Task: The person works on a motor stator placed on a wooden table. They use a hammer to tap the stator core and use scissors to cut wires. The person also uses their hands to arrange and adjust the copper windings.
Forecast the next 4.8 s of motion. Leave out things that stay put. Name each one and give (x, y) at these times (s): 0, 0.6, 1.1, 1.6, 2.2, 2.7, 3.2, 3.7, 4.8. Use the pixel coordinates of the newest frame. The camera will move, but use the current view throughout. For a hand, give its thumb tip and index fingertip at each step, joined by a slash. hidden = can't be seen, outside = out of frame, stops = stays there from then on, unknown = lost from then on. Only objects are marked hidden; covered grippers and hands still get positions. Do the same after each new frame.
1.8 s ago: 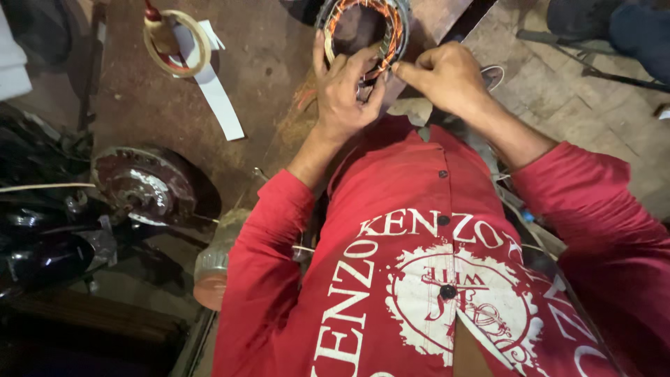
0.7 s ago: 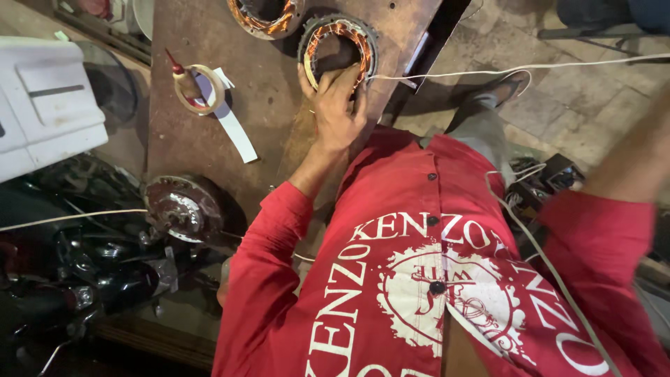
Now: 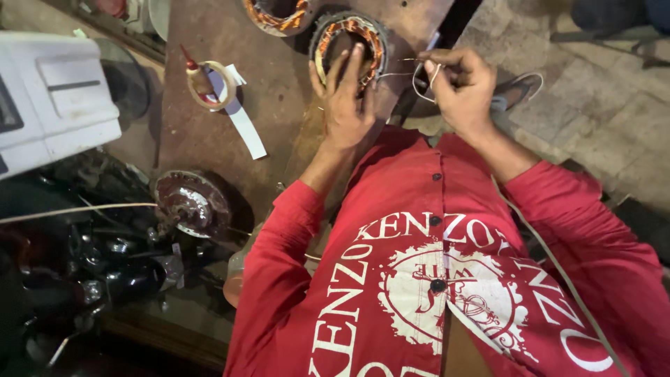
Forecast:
copper-wound stator with dark rim: (349, 51) (350, 46) (349, 50) (346, 51) (359, 47) (356, 35) (354, 54) (341, 59) (362, 51)
white lacing string: (417, 78) (400, 70) (382, 64) (401, 65) (423, 66) (382, 63) (401, 76) (528, 45) (441, 62)
left hand: (372, 84)/(354, 49) (373, 79)/(336, 42) (373, 86)/(357, 49) (375, 80)/(343, 42) (385, 74)/(378, 53) (374, 75)/(374, 59) (382, 77)/(376, 68) (371, 87)/(374, 55) (380, 86)/(350, 47)
right hand: (428, 63)/(432, 60) (415, 81)/(420, 74) (383, 71)/(386, 54) unknown

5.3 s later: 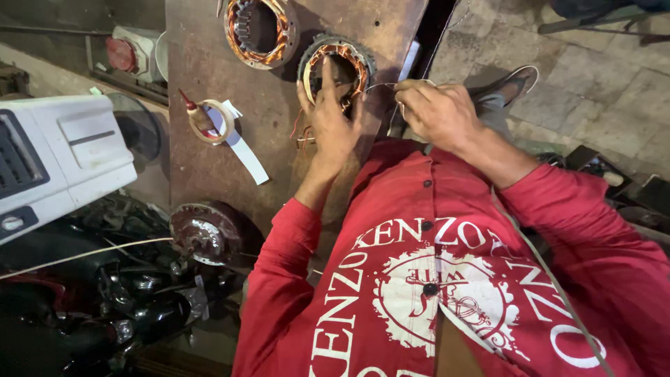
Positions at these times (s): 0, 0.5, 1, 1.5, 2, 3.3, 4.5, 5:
copper-wound stator with dark rim: (335, 72) (335, 74) (326, 76) (327, 85) (326, 83) (327, 78) (316, 81) (327, 77)
white lacing string: (385, 85) (380, 88) (354, 80) (408, 69) (374, 117) (361, 104) (355, 88) (385, 96)
left hand: (360, 95)/(321, 62) (360, 97)/(320, 64) (358, 101)/(318, 72) (356, 101)/(318, 74) (348, 116)/(332, 80) (356, 109)/(349, 90) (352, 107)/(328, 78) (356, 102)/(324, 70)
right hand: (400, 106)/(401, 97) (398, 110)/(395, 98) (360, 91)/(353, 69) (445, 32)/outside (397, 83)/(400, 109) (369, 102)/(385, 108) (352, 83)/(349, 76) (409, 98)/(409, 92)

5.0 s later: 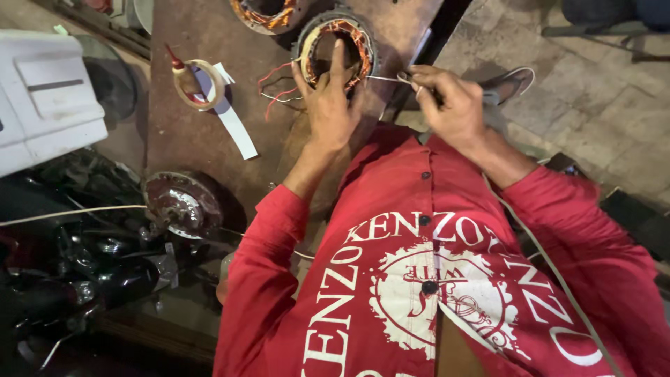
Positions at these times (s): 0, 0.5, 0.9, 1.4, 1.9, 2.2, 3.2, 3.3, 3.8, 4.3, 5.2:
copper-wound stator with dark rim: (336, 50) (336, 48) (335, 50) (335, 52) (337, 57) (334, 55) (327, 55) stops
white lacing string: (396, 80) (387, 75) (382, 73) (388, 76) (358, 59) (395, 78) (367, 86) (353, 82) (358, 80) (369, 74) (434, 21)
left hand: (362, 82)/(335, 43) (362, 79)/(342, 50) (362, 79)/(346, 55) (362, 79)/(335, 46) (366, 79)/(331, 45) (368, 79)/(331, 46) (354, 89)/(345, 70) (356, 88)/(347, 69) (355, 92)/(346, 71) (357, 85)/(347, 69) (353, 83)/(345, 74)
right hand: (420, 85)/(422, 79) (409, 95)/(409, 86) (412, 99)/(403, 88) (390, 76)/(393, 70) (376, 56)/(378, 45) (438, 72)/(441, 54) (375, 76)/(380, 85) (366, 78)/(376, 84) (371, 80)/(390, 78) (379, 79)/(389, 71) outside

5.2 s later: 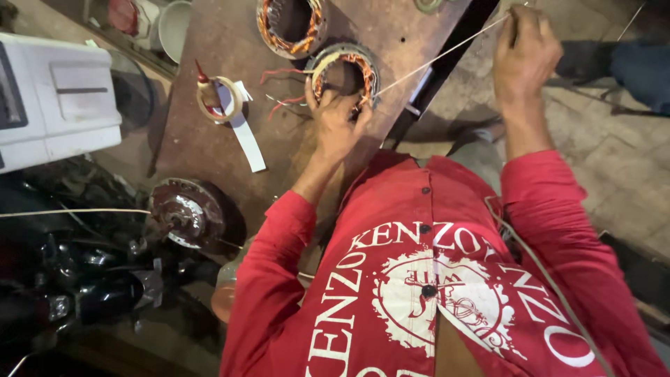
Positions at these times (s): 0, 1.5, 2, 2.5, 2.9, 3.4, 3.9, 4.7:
white lacing string: (442, 54) (402, 86) (411, 87) (406, 82) (409, 85) (400, 77) (389, 79) (376, 87)
left hand: (368, 104)/(360, 95) (370, 98)/(351, 63) (365, 105)/(349, 69) (372, 101)/(350, 71) (371, 101)/(356, 74) (372, 101)/(347, 68) (371, 100)/(347, 69) (369, 101)/(339, 69)
right hand: (513, 22)/(515, 11) (412, 120)/(410, 105) (404, 81)/(400, 79) (414, 65)/(413, 67) (420, 87)/(423, 83) (418, 114)/(413, 104) (408, 113)/(404, 103) (428, 74)/(426, 68)

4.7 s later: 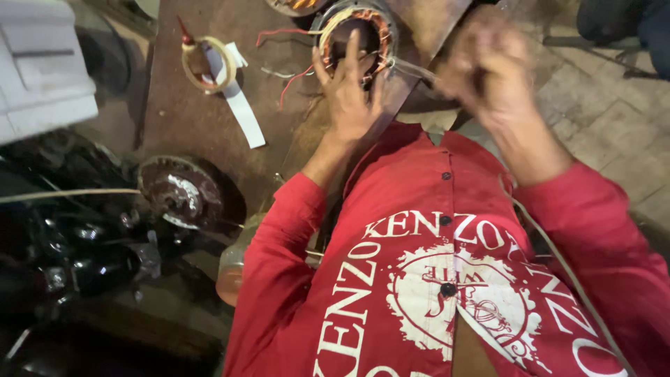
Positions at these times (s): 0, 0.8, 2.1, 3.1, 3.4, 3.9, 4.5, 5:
copper-wound stator with dark rim: (354, 41) (359, 37) (360, 42) (366, 41) (366, 42) (369, 40) (365, 41) (365, 43)
white lacing string: (412, 69) (395, 57) (424, 69) (406, 21) (378, 42) stops
left hand: (382, 73)/(352, 34) (388, 67)/(357, 28) (378, 80)/(375, 66) (385, 76)/(369, 31) (384, 75)/(376, 36) (384, 77)/(348, 42) (382, 78)/(334, 46) (381, 76)/(341, 49)
right hand: (456, 46)/(453, 38) (402, 59)/(427, 44) (454, 67)/(459, 56) (412, 14)/(413, 19) (432, 55)/(433, 57) (406, 62)/(410, 46) (429, 33)/(446, 13) (406, 59)/(409, 48)

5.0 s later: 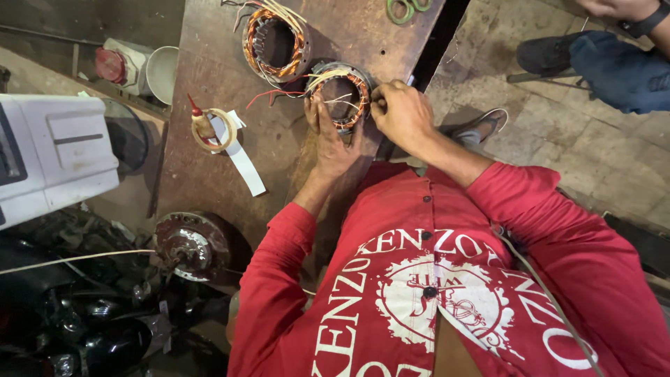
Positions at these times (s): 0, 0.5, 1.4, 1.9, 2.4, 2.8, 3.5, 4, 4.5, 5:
white lacing string: (341, 101) (341, 101) (341, 101) (341, 101) (341, 101) (341, 101) (341, 101) (350, 83) (358, 64) (386, 83)
green-handled scissors: (404, 8) (403, 14) (425, 140) (419, 137) (420, 139) (419, 139) (394, 1) outside stops
left hand: (358, 120)/(318, 103) (362, 122)/(320, 101) (367, 119)/(324, 98) (368, 120)/(326, 99) (369, 119)/(327, 99) (369, 121)/(327, 100) (368, 116)/(324, 87) (367, 119)/(331, 89) stops
right hand: (374, 104)/(376, 96) (401, 4)/(415, 6) (428, 164)/(422, 144) (424, 164)/(422, 140) (425, 167)/(425, 144) (425, 167)/(425, 143) outside (355, 102)/(341, 79) (372, 61)/(367, 55) (397, 31)/(389, 30)

